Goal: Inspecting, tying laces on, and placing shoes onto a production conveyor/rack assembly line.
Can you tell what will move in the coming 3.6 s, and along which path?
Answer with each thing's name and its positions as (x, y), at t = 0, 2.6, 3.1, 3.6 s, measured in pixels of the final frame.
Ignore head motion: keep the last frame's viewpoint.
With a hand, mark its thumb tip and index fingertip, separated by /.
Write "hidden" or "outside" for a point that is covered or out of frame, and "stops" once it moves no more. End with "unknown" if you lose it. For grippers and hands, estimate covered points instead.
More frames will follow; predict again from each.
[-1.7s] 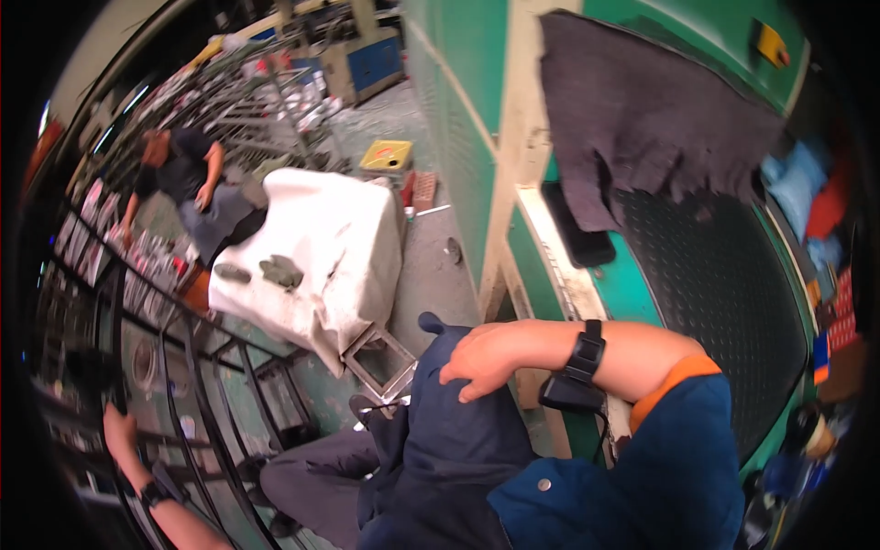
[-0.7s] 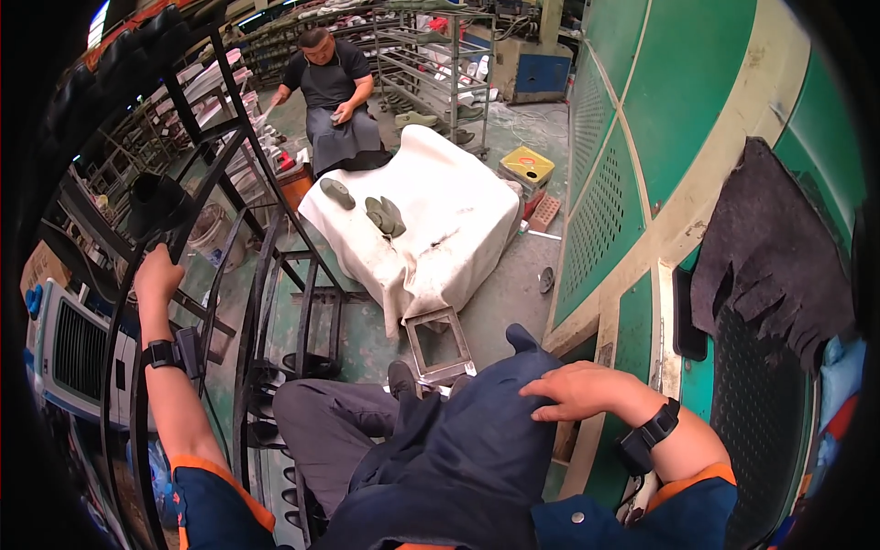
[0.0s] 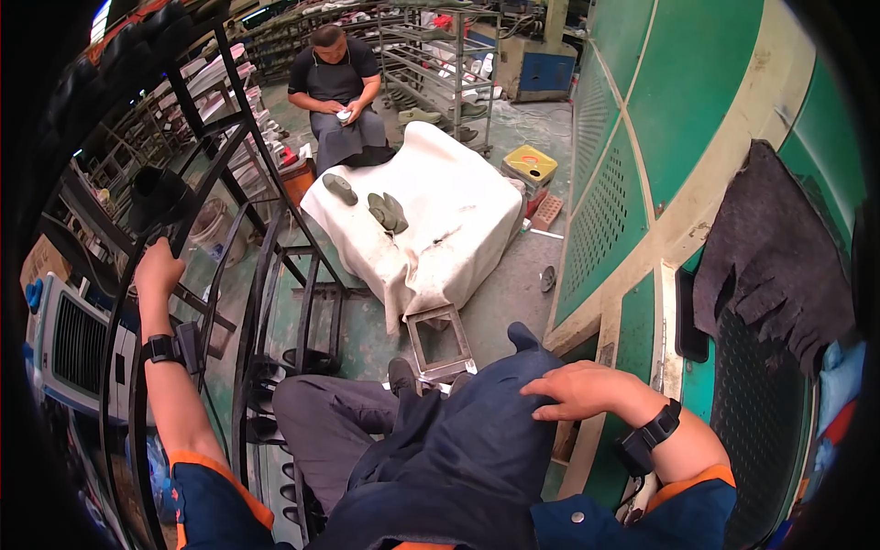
left hand: (170, 262)/(164, 251) (172, 226)/(176, 231) (164, 237)/(158, 236) (170, 246)/(164, 234)

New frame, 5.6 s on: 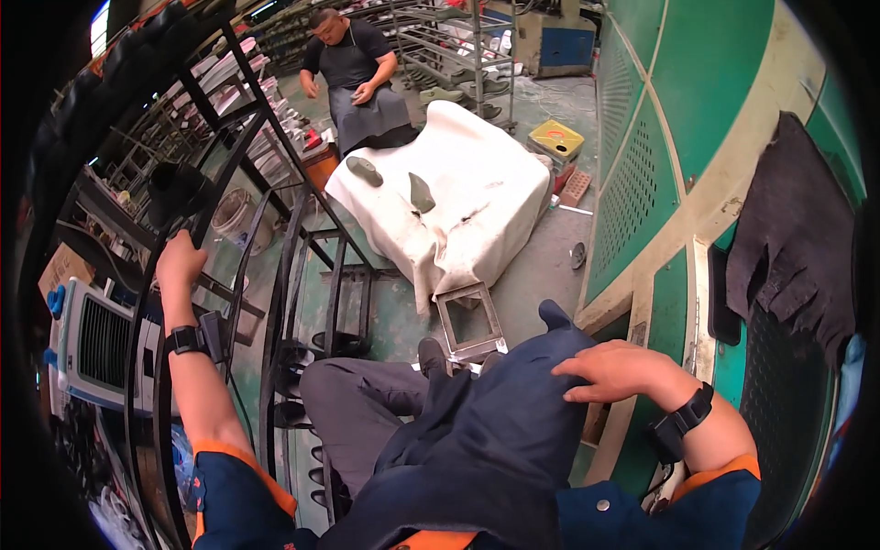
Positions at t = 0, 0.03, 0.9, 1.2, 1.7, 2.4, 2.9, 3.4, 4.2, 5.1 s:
left hand: (194, 254)/(185, 244) (193, 254)/(185, 245) (195, 255)/(184, 246) (195, 254)/(185, 245) (195, 253)/(185, 244) (193, 256)/(184, 247) (195, 254)/(185, 246) (200, 248)/(185, 229) (209, 248)/(193, 227) (211, 255)/(205, 244)

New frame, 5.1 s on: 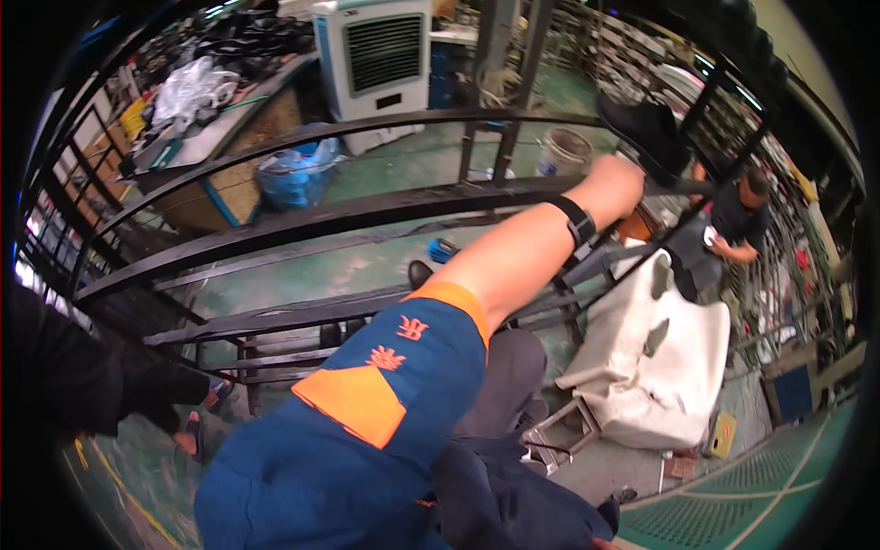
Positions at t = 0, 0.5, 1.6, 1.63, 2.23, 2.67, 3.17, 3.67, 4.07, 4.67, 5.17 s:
left hand: (620, 202)/(624, 188) (578, 192)/(583, 174) (577, 206)/(579, 185) (577, 205)/(579, 186) (591, 191)/(576, 178) (594, 188)/(575, 180) (631, 135)/(595, 85) (614, 211)/(604, 200) (600, 196)/(591, 184) stops
right hand: outside/(600, 541) (610, 546)/(619, 526) (607, 549)/(615, 529) (606, 548)/(615, 528) (602, 544)/(614, 530) (599, 544)/(609, 535) (592, 546)/(604, 529) (592, 549)/(605, 532) (593, 544)/(604, 525) stops

